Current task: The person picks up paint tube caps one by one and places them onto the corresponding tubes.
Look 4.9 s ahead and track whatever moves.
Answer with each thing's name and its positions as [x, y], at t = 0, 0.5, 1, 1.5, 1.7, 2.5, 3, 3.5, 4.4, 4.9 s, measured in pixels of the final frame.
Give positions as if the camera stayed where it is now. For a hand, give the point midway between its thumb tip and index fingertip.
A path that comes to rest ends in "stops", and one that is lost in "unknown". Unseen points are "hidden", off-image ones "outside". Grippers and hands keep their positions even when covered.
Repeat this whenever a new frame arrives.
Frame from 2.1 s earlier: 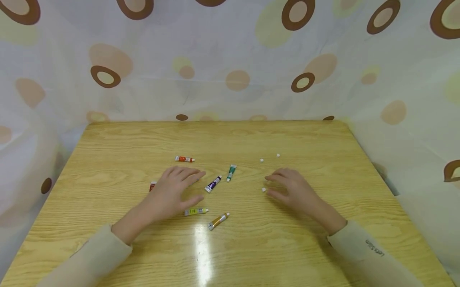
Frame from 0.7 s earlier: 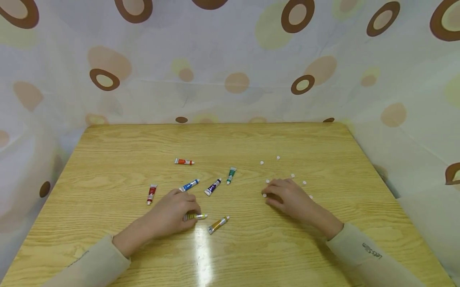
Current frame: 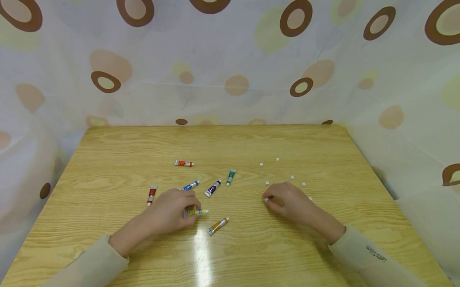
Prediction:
yellow paint tube: [195, 212] [197, 205] [202, 202] [207, 198] [210, 197] [220, 199] [222, 200] [224, 201] [225, 192] [226, 191]
small white cap: [266, 199] [264, 198] [262, 199] [257, 199] [255, 199] [247, 198] [243, 200] [241, 201] [240, 190] [240, 190]
left hand: [205, 211] [206, 206] [210, 201] [216, 197] [218, 196] [228, 198] [231, 200] [233, 200] [234, 191] [234, 191]
right hand: [268, 199] [268, 197] [265, 197] [261, 198] [259, 198] [252, 197] [248, 198] [245, 199] [244, 191] [245, 191]

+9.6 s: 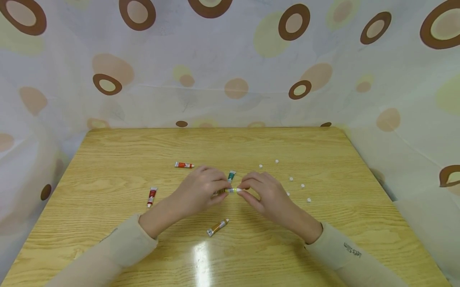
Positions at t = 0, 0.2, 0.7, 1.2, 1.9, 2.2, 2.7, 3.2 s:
yellow paint tube: [229, 191] [229, 189] [223, 182] [219, 174] [213, 163] [214, 159] [217, 154] [219, 154]
small white cap: [239, 190] [239, 188] [235, 181] [232, 173] [223, 164] [224, 159] [226, 154] [226, 153]
left hand: [234, 190] [234, 187] [230, 182] [225, 174] [222, 165] [222, 160] [225, 156] [225, 155]
right hand: [243, 189] [244, 188] [246, 185] [254, 181] [265, 178] [268, 179] [270, 182] [269, 185]

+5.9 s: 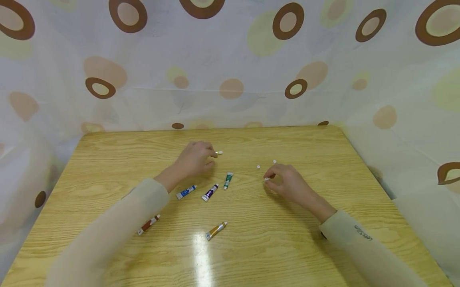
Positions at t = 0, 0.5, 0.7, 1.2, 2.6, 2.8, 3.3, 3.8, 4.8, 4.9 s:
purple paint tube: [210, 193] [210, 193] [210, 193] [212, 190] [212, 180] [214, 180] [224, 183] [229, 186] stops
small white cap: [267, 179] [267, 180] [267, 180] [263, 182] [254, 179] [252, 180] [248, 183] [243, 185] stops
left hand: [222, 160] [222, 170] [222, 176] [218, 191] [219, 181] [221, 180] [230, 183] [234, 186] stops
right hand: [269, 180] [270, 180] [270, 180] [266, 183] [256, 179] [254, 179] [251, 182] [247, 186] stops

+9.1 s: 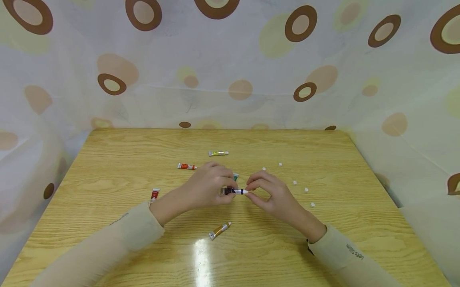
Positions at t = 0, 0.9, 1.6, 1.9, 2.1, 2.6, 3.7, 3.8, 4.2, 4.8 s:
purple paint tube: [234, 191] [239, 185] [227, 168] [222, 158] stops
small white cap: [246, 191] [246, 185] [237, 168] [231, 158] stops
left hand: [239, 190] [242, 180] [234, 169] [230, 159] stops
right hand: [251, 192] [250, 186] [260, 177] [268, 174] [272, 173] [279, 177] [292, 198] stops

